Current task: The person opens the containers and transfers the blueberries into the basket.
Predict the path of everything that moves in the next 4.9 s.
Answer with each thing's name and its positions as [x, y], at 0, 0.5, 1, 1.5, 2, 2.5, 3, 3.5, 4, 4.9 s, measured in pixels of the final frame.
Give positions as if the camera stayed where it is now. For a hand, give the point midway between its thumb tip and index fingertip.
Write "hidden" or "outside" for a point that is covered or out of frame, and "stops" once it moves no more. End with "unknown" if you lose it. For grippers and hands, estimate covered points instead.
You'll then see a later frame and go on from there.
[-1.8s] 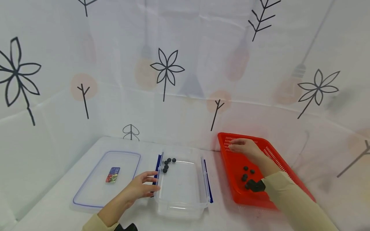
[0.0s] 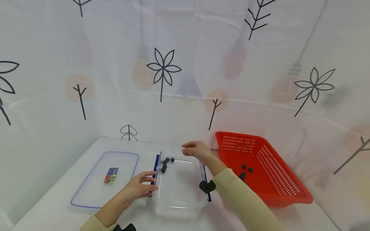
blueberry: [172, 160] [172, 160] [172, 160] [172, 160] [168, 165] [167, 164] [169, 151] [184, 147] [214, 142] [252, 147]
right hand: [188, 148] [181, 150] [178, 153] [179, 161] [174, 166] [173, 167] [175, 153] [190, 149] [219, 144] [257, 149]

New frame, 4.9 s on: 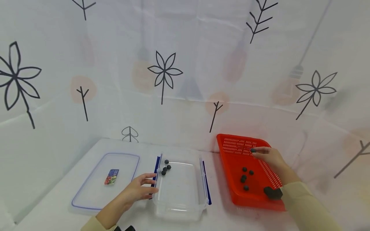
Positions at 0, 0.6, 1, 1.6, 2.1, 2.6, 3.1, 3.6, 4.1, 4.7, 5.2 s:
blueberry: [253, 150] [254, 159] [252, 172] stops
right hand: [258, 152] [260, 162] [261, 161] [245, 150] [230, 149] [216, 149] [202, 150] [190, 150] [181, 151] [176, 154] [175, 162]

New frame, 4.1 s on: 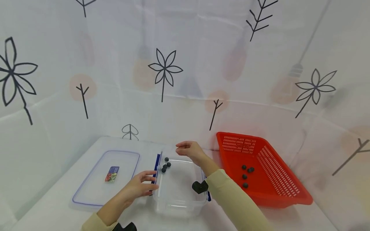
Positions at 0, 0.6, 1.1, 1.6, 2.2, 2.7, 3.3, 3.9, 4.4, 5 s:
blueberry: [169, 164] [169, 164] [169, 164] [168, 165] [168, 161] [170, 150] [179, 148] [205, 143] [228, 146] [242, 153]
right hand: [181, 149] [176, 152] [175, 160] [175, 167] [172, 164] [175, 151] [184, 148] [211, 144] [233, 147] [247, 153]

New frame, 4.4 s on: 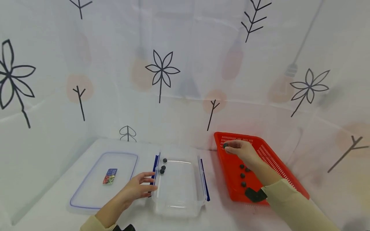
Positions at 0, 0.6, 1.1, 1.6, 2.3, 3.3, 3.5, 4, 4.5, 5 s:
blueberry: [225, 146] [240, 152] [247, 156] [251, 162] [239, 171] stops
right hand: [231, 146] [245, 153] [253, 158] [258, 165] [256, 153] [229, 149] [223, 149] [210, 150] [197, 150] [186, 152]

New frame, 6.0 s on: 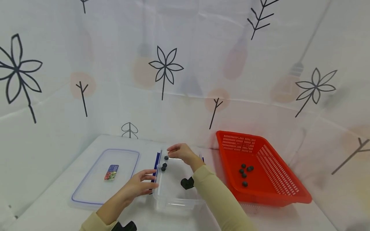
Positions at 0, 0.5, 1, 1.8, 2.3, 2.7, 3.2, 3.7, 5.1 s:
blueberry: [165, 166] [165, 166] [166, 167] [173, 148] [187, 140] [202, 140] [223, 143] [238, 148] [241, 181]
right hand: [173, 154] [171, 162] [172, 169] [177, 150] [191, 142] [206, 142] [227, 144] [242, 150] [252, 152]

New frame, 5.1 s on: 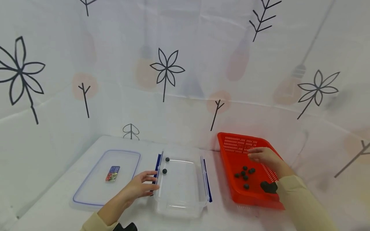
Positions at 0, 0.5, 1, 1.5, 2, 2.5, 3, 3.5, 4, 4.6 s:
blueberry: [165, 171] [165, 171] [165, 171] [165, 171] [165, 171] [165, 171] [165, 171] [165, 171] [166, 174] [166, 161]
right hand: [254, 154] [241, 146] [223, 146] [209, 148] [195, 150] [180, 153] [170, 159] [170, 169] [171, 176] [171, 163]

